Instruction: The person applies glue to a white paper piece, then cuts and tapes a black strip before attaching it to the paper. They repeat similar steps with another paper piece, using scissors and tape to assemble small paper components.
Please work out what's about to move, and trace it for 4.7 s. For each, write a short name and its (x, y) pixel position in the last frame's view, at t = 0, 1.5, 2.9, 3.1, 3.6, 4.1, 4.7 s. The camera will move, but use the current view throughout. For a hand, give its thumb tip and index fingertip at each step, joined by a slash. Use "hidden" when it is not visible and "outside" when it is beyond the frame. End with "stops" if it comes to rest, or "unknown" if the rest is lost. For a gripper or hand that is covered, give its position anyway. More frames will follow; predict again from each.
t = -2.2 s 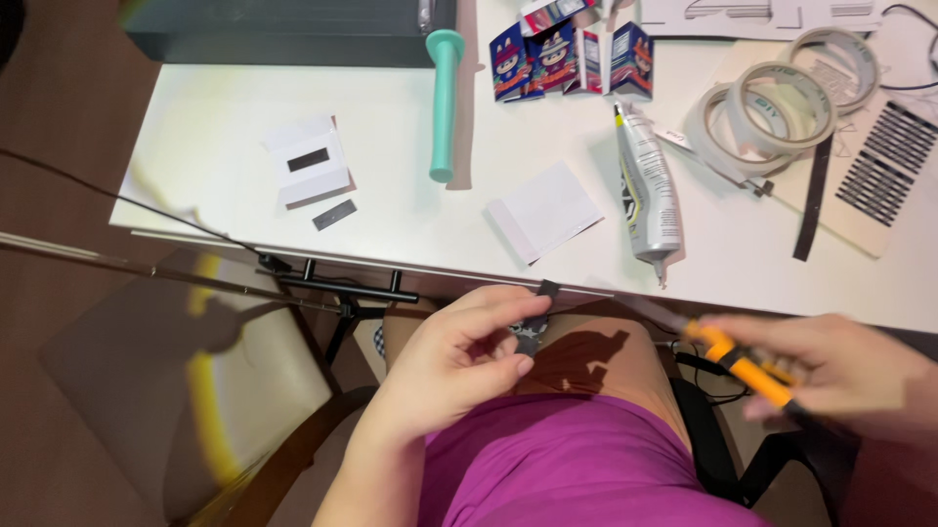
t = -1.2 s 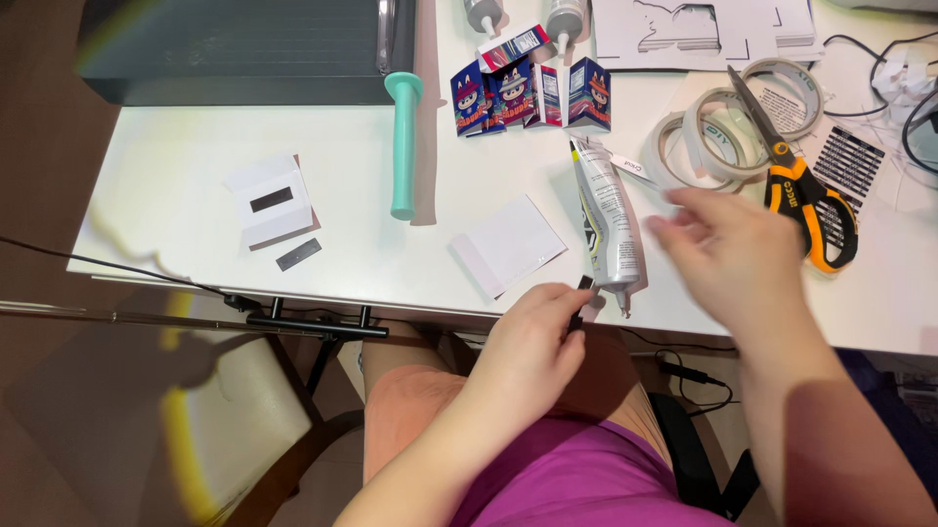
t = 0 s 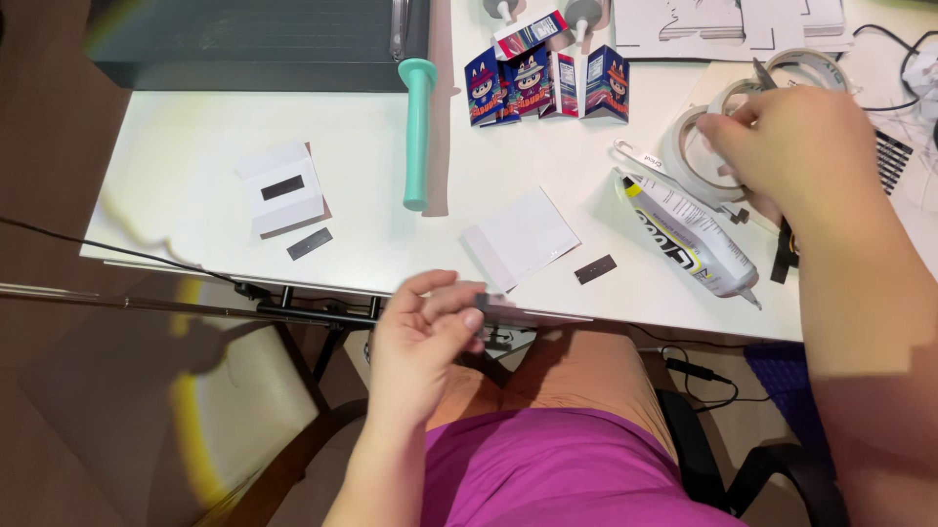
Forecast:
white double-sided tape roll: (744, 120) (650, 288) (679, 303) (678, 301) (675, 300) (680, 304) (693, 340)
small black strip: (491, 305) (556, 363) (581, 365) (583, 364) (584, 363) (584, 357) (576, 358)
left hand: (476, 317)/(458, 282) (556, 370)/(551, 358) (567, 373)/(603, 345) (577, 372)/(606, 344) (571, 386)/(609, 349) (582, 383)/(610, 347) (566, 378)/(590, 389)
right hand: (713, 116)/(733, 168) (608, 346)/(611, 317) (601, 370)/(605, 346) (603, 369)/(605, 344) (601, 364)/(599, 340) (598, 360)/(596, 338) (581, 357)/(588, 347)

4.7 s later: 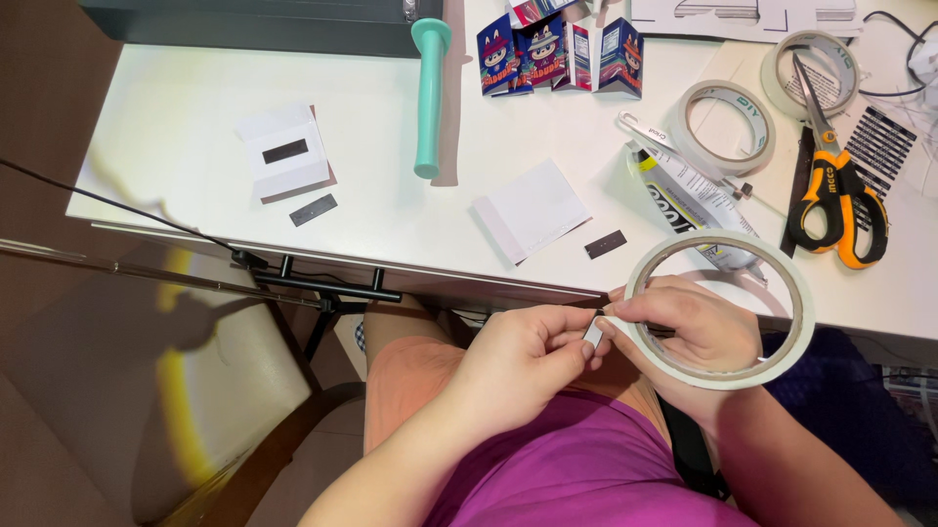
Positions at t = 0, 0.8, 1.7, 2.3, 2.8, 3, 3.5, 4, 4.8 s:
orange and black scissors: (830, 167) (830, 167) (830, 167) (830, 167) (881, 163) (847, 258) (683, 424) (666, 415) (664, 415)
white double-sided tape roll: (718, 309) (688, 290) (634, 244) (629, 250) stops
small black strip: (595, 328) (601, 353) (581, 319) (569, 330) (571, 332) (569, 330) (573, 327) hidden hidden
left hand: (584, 350)/(608, 361) (599, 361)/(619, 355) (573, 324)/(582, 310) (582, 339)/(587, 319) (576, 340)/(570, 331) (573, 329)/(572, 330) (574, 326)/(575, 323) (583, 335)/(572, 333) (588, 338)/(579, 333)
right hand: (602, 326)/(610, 316) (618, 345)/(625, 307) (681, 279)/(674, 277) (832, 227)/(849, 214) (866, 217)/(904, 177) (787, 321)/(854, 256) (695, 471)/(658, 411) (669, 456)/(634, 398) (672, 458)/(641, 398)

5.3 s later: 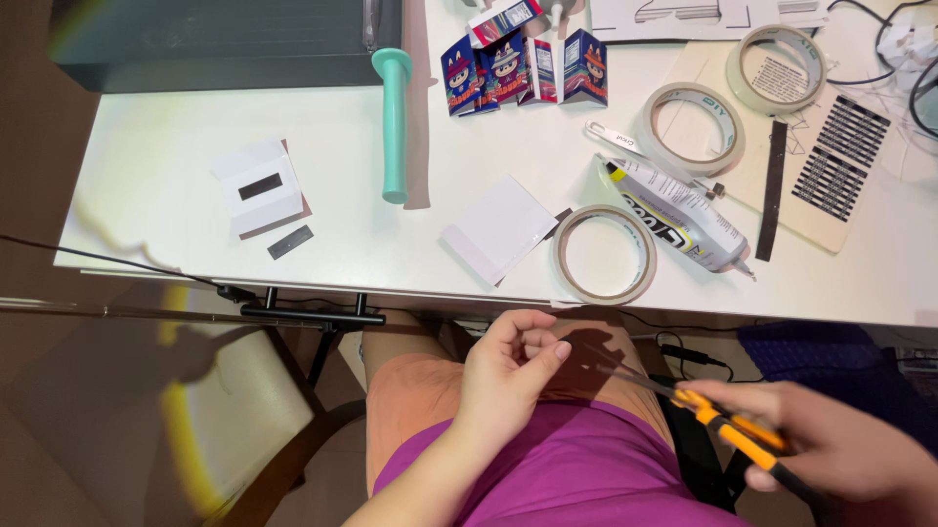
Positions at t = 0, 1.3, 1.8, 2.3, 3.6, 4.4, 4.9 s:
orange and black scissors: (706, 413) (757, 150) stops
white double-sided tape roll: (604, 255) (599, 259) (768, 109) stops
small black strip: hidden (564, 352) (556, 340) hidden (567, 364) (557, 366) (546, 340)
small white tape backing piece: hidden hidden hidden hidden (567, 363) (554, 348) (546, 339)
left hand: (564, 347)/(553, 326) (568, 356)/(570, 361) (551, 349)/(539, 302) (575, 366)/(559, 309) (550, 370)/(557, 371) (551, 375)/(557, 373) (535, 341)/(537, 345)
right hand: (736, 486)/(678, 392) (634, 311)/(624, 295) (760, 152)/(758, 136) (585, 364)/(578, 355) (587, 371)/(578, 363) (566, 370)/(558, 366) (550, 351)/(552, 340)

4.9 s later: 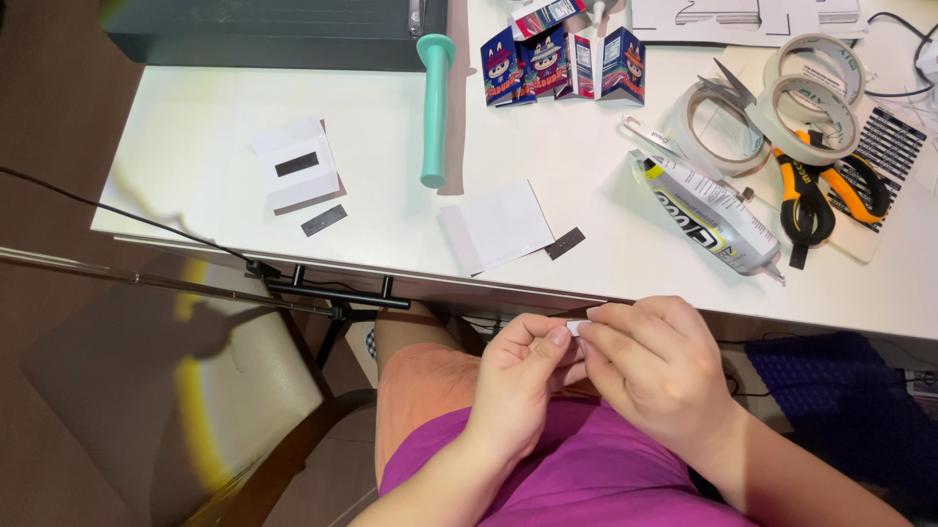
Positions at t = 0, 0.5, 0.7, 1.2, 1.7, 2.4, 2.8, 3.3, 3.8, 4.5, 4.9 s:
left hand: (562, 331)/(563, 335) (564, 344)/(579, 336) (567, 350)/(580, 342) (572, 356)/(579, 346) (569, 357)/(578, 335) (560, 357)/(572, 328) (569, 360)/(578, 328) (562, 353)/(569, 330) (567, 361)/(578, 337) (575, 351)/(568, 322) (557, 349)/(573, 336)
right hand: (582, 338)/(585, 328) (586, 344)/(585, 338) (587, 344)/(586, 341) (590, 338)/(587, 339) (589, 346)/(584, 337) (584, 340)/(581, 332) (584, 337)/(585, 335) (586, 339)/(584, 335) (588, 341)/(586, 338) (592, 342)/(588, 343) (602, 339)/(596, 339)

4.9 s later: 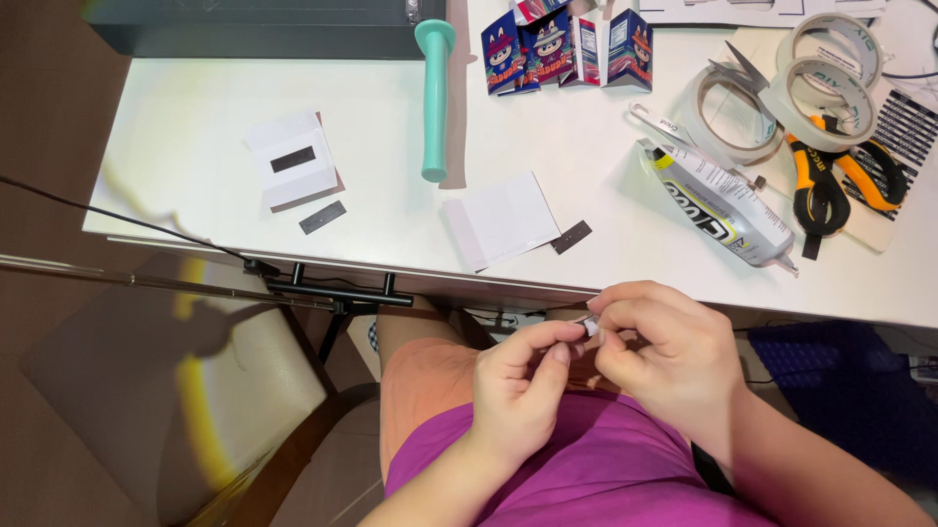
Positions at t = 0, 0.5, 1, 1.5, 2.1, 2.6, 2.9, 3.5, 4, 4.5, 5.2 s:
small black strip: (585, 329) (574, 329) (571, 309) (599, 316) (603, 241) (531, 212) (530, 224) (519, 223) stops
folded white paper piece: (501, 221) (501, 221) (501, 221) (501, 221) (497, 220) (523, 225) stops
small white tape backing piece: (591, 326) (593, 329) (868, 175) hidden hidden hidden hidden hidden hidden hidden hidden
left hand: (562, 346)/(579, 332) (555, 336)/(564, 324) (548, 321)/(548, 304) (581, 351)/(587, 342) (445, 243)/(446, 229) (475, 223)/(474, 208) (475, 225)/(476, 212) (476, 223)/(478, 216) (476, 223)/(479, 216) (480, 226)/(485, 218) (471, 240)/(480, 229)
right hand: (609, 335)/(603, 335) (615, 333)/(608, 336) (904, 185)/(922, 163) (674, 297)/(668, 288) (626, 235)/(622, 229) (538, 212)/(532, 211) (537, 211)/(532, 212) (530, 211)/(525, 210) (533, 214)/(528, 216) (528, 216)/(536, 218) (525, 216)/(532, 193)

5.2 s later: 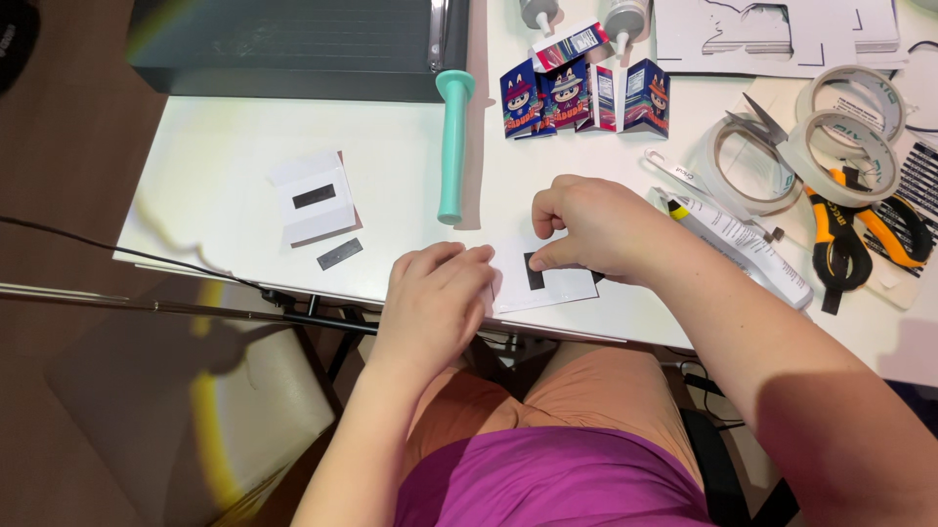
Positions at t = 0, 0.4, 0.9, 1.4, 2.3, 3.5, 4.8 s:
small black strip: (533, 271) (534, 271) (532, 270) (533, 270) (531, 269) (387, 262) (386, 172)
small black strip: (598, 275) (598, 275) (598, 275) (598, 275) (629, 312) (661, 299) (415, 263)
folded white paper piece: (539, 274) (540, 272) (537, 273) (536, 272) (536, 270) (396, 264) (386, 167)
left hand: (485, 284)/(493, 273) (499, 278)/(501, 255) (497, 278)/(499, 256) (496, 278)/(498, 257) (492, 279)/(495, 252) (351, 303)/(353, 297) (343, 277)/(336, 269)
right hand: (539, 262)/(547, 240) (535, 248)/(546, 246) (527, 277)/(543, 243) (540, 276)/(546, 242) (638, 319)/(647, 302) (680, 306)/(676, 292) (444, 271)/(447, 261)

